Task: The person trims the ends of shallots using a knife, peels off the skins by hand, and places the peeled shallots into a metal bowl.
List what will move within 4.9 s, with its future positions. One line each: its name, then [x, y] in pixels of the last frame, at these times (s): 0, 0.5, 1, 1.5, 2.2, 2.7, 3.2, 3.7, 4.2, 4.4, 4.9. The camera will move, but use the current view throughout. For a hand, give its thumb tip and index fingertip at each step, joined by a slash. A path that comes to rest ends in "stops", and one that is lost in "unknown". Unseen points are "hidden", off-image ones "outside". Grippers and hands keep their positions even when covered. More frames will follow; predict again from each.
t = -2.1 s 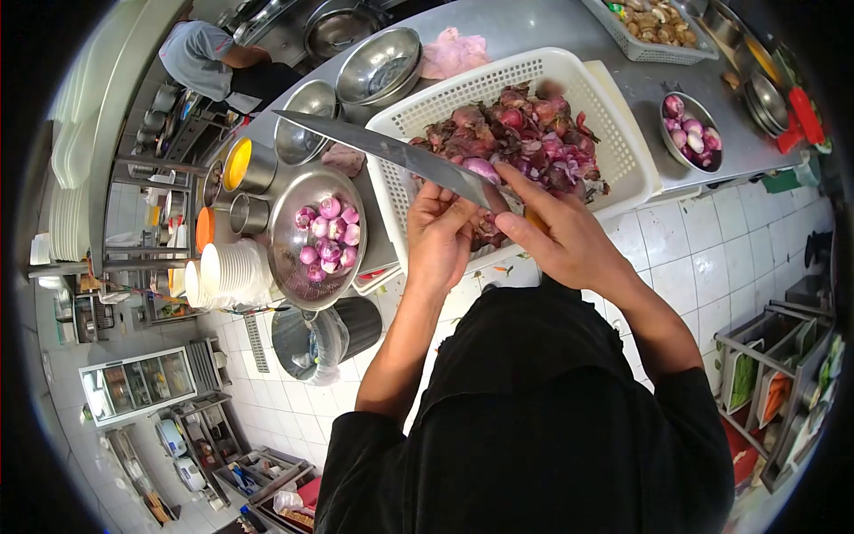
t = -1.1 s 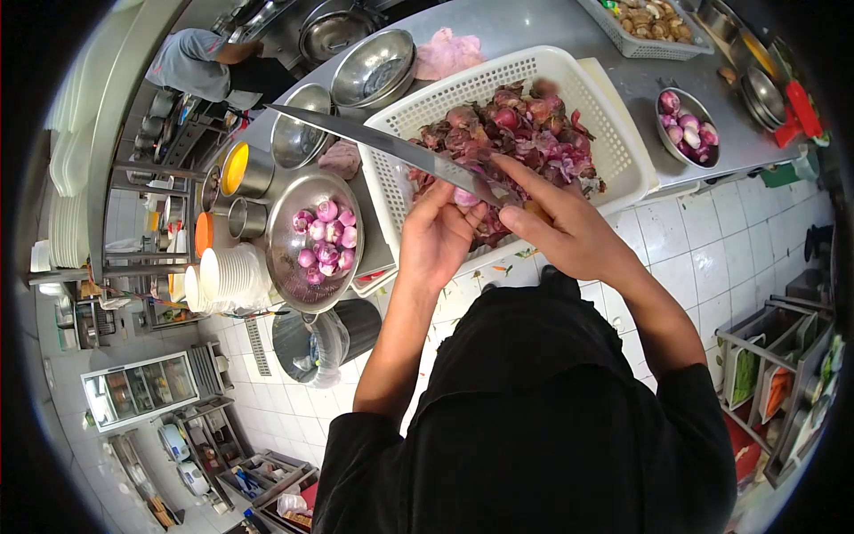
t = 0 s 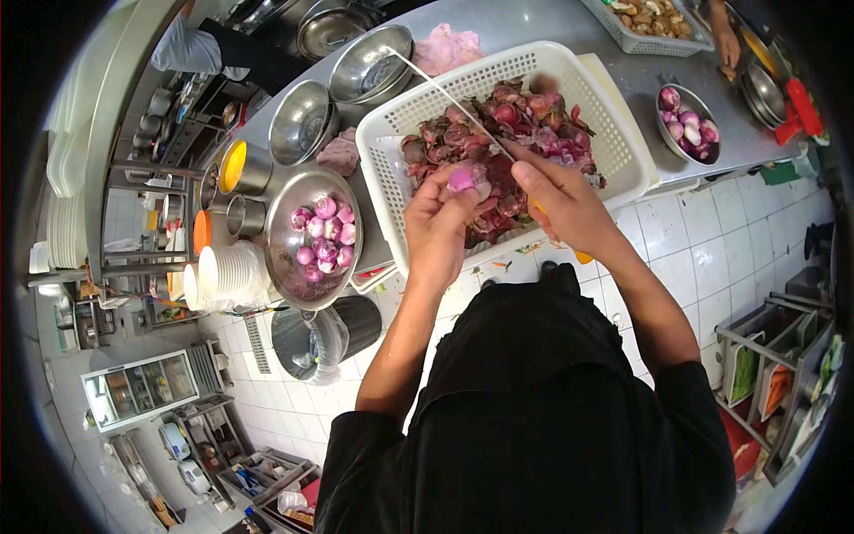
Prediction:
long knife with orange handle: [488, 136] [467, 132] [427, 157] [436, 148] [487, 129] [490, 130] [421, 156] [487, 126] [434, 151] [429, 155] [523, 126]
left hand: [467, 191]/[472, 167] [476, 191]/[465, 164] [479, 204]/[465, 175] [475, 205]/[459, 171] [458, 191]/[454, 157] [467, 185]/[458, 160] [472, 191]/[466, 165] [478, 190]/[464, 158] [477, 185]/[472, 161] [477, 190]/[474, 167] [486, 204]/[474, 163]
right hand: [517, 172]/[506, 153] [520, 182]/[511, 153] [498, 215]/[500, 161] [502, 205]/[495, 165] [518, 166]/[512, 143] [520, 167]/[523, 140] [497, 210]/[497, 162] [527, 161]/[511, 143] [506, 208]/[513, 158] [504, 208]/[503, 159] [545, 151]/[534, 137]

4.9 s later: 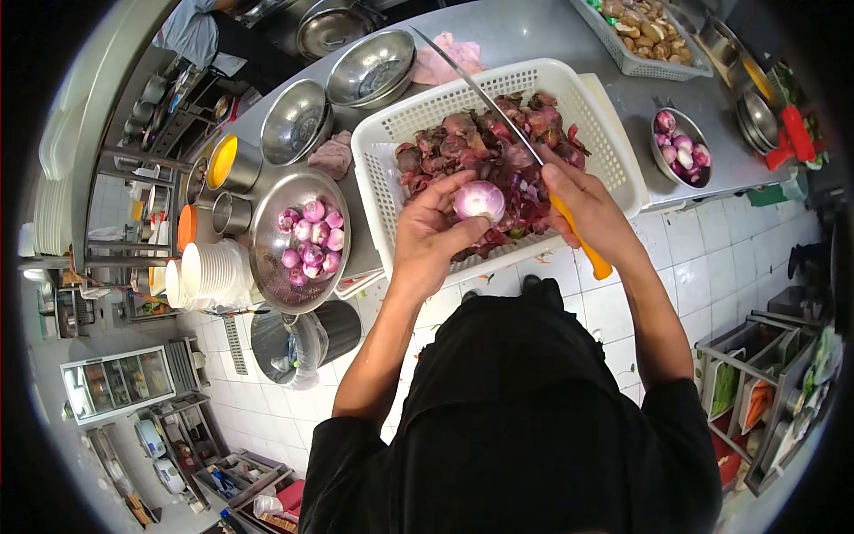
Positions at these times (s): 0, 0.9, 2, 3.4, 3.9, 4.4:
long knife with orange handle: [526, 144] [516, 152] [469, 146] [451, 155] [432, 158] [506, 144]
pale purple shallot: [479, 203] [481, 208] [381, 212] [457, 186] [452, 195] [417, 203]
left hand: [484, 220]/[475, 178] [484, 231]/[474, 181] [368, 229]/[379, 198] [471, 204]/[443, 173] [468, 210]/[435, 187] [419, 221]/[406, 187]
right hand: [547, 171]/[534, 155] [539, 189]/[526, 171] [483, 180]/[488, 167] [493, 205]/[498, 169] [482, 211]/[479, 180] [522, 168]/[531, 146]

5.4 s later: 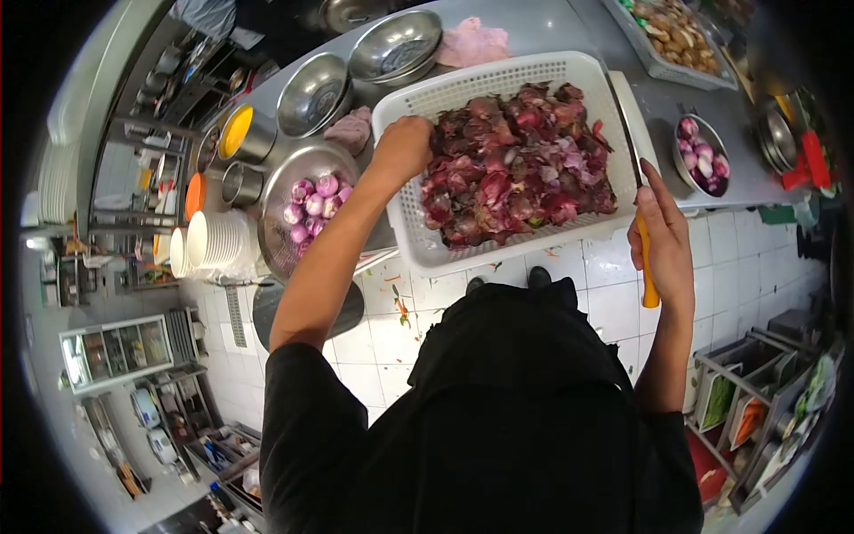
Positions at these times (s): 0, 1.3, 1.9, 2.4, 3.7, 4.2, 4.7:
long knife with orange handle: [636, 160] [623, 175] [520, 161] [502, 177] [543, 143] [483, 140] [471, 142]
dark red shallot: hidden hidden [440, 122] [459, 126] [479, 167] [486, 160] [480, 175]
left hand: [421, 149]/[428, 137] [435, 142]/[429, 127] [440, 133]/[433, 109] [443, 134]/[449, 123] [465, 169]/[477, 146] [472, 160]/[485, 139] [488, 182]/[489, 162]
right hand: [643, 188]/[641, 167] [635, 200]/[629, 174] [569, 228]/[574, 183] [559, 254]/[570, 202] [564, 174]/[563, 160] [535, 211]/[539, 176] [515, 211]/[531, 167]

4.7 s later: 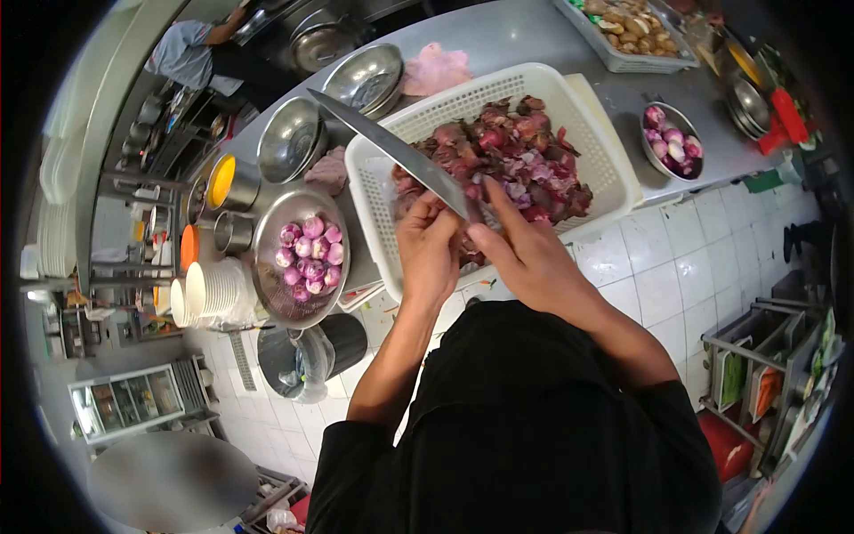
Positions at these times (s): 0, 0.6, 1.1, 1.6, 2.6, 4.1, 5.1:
long knife with orange handle: [430, 175] [459, 171] [520, 158] [532, 140] [478, 174] [430, 169] [456, 177]
dark red shallot: [446, 203] [448, 201] [439, 200] [461, 191] [452, 183] [445, 188] [458, 196]
left hand: [455, 208]/[453, 189] [442, 210]/[439, 179] [432, 206]/[431, 177] [448, 195]/[450, 170] [458, 196]/[457, 172] [450, 198]/[449, 181] [462, 205]/[461, 188]
right hand: [477, 234]/[492, 188] [488, 198]/[470, 205] [536, 163]/[535, 199] [549, 156]/[540, 150] [508, 190]/[479, 179] [473, 219]/[477, 169] [490, 211]/[491, 227]

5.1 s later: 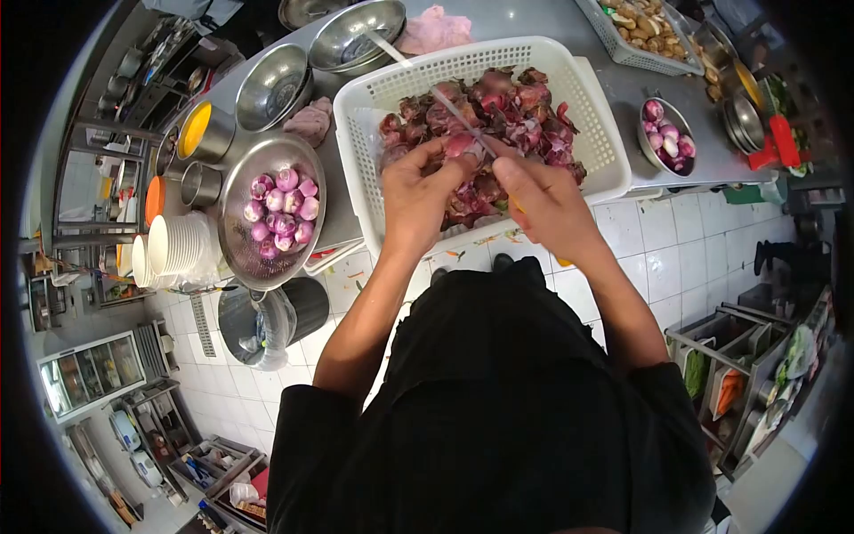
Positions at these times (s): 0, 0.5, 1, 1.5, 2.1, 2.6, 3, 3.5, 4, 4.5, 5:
long knife with orange handle: [467, 127] [538, 111] [505, 96] [509, 92] [545, 105] [516, 96] [522, 95] [579, 115] [553, 99] [529, 102] [558, 104]
dark red shallot: [462, 150] [483, 145] [504, 130] [505, 130] [489, 129] [501, 133] [508, 139] [531, 135] [550, 134] [533, 145] [520, 151]
left hand: [466, 158]/[464, 142] [477, 162]/[478, 122] [513, 149]/[496, 117] [512, 148]/[492, 122] [495, 150]/[478, 108] [507, 153]/[494, 113] [516, 159]/[502, 120] [539, 150]/[518, 114] [555, 141]/[546, 124] [546, 154]/[536, 125] [525, 170]/[512, 126]
right hand: [503, 165]/[495, 185] [560, 127]/[543, 139] [551, 167]/[542, 131] [554, 148]/[535, 126] [566, 124]/[539, 134] [565, 147]/[531, 127] [567, 150]/[532, 130] [607, 144]/[580, 120] [607, 170]/[586, 128] [592, 170]/[570, 132] [584, 128]/[586, 172]

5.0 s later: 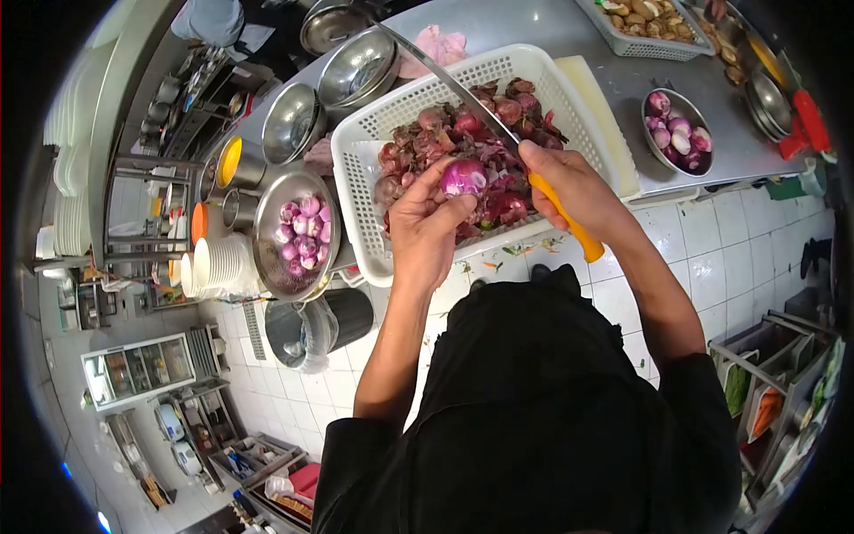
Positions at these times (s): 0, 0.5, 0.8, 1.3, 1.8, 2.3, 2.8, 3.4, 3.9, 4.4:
long knife with orange handle: [496, 124] [482, 146] [408, 161] [384, 163] [494, 139] [498, 134] [433, 164] [493, 135] [414, 154] [352, 172]
dark red shallot: [463, 179] [420, 188] [418, 187] [423, 187] [446, 191] [455, 170] [465, 176] [438, 186] [408, 184] [408, 178]
left hand: [469, 197]/[454, 155] [418, 200]/[420, 164] [418, 199]/[419, 163] [429, 203]/[431, 170] [451, 219]/[432, 165] [462, 184]/[440, 148] [475, 198]/[462, 170] [448, 204]/[430, 160] [416, 196]/[402, 167] [421, 197]/[400, 175]
right hand: [524, 145]/[542, 190] [489, 160]/[497, 162] [435, 211]/[460, 163] [444, 221]/[455, 172] [515, 146]/[521, 184] [528, 159]/[519, 133] [502, 224]/[501, 166] [510, 147]/[505, 138] [439, 204]/[464, 159] [414, 234]/[430, 178]

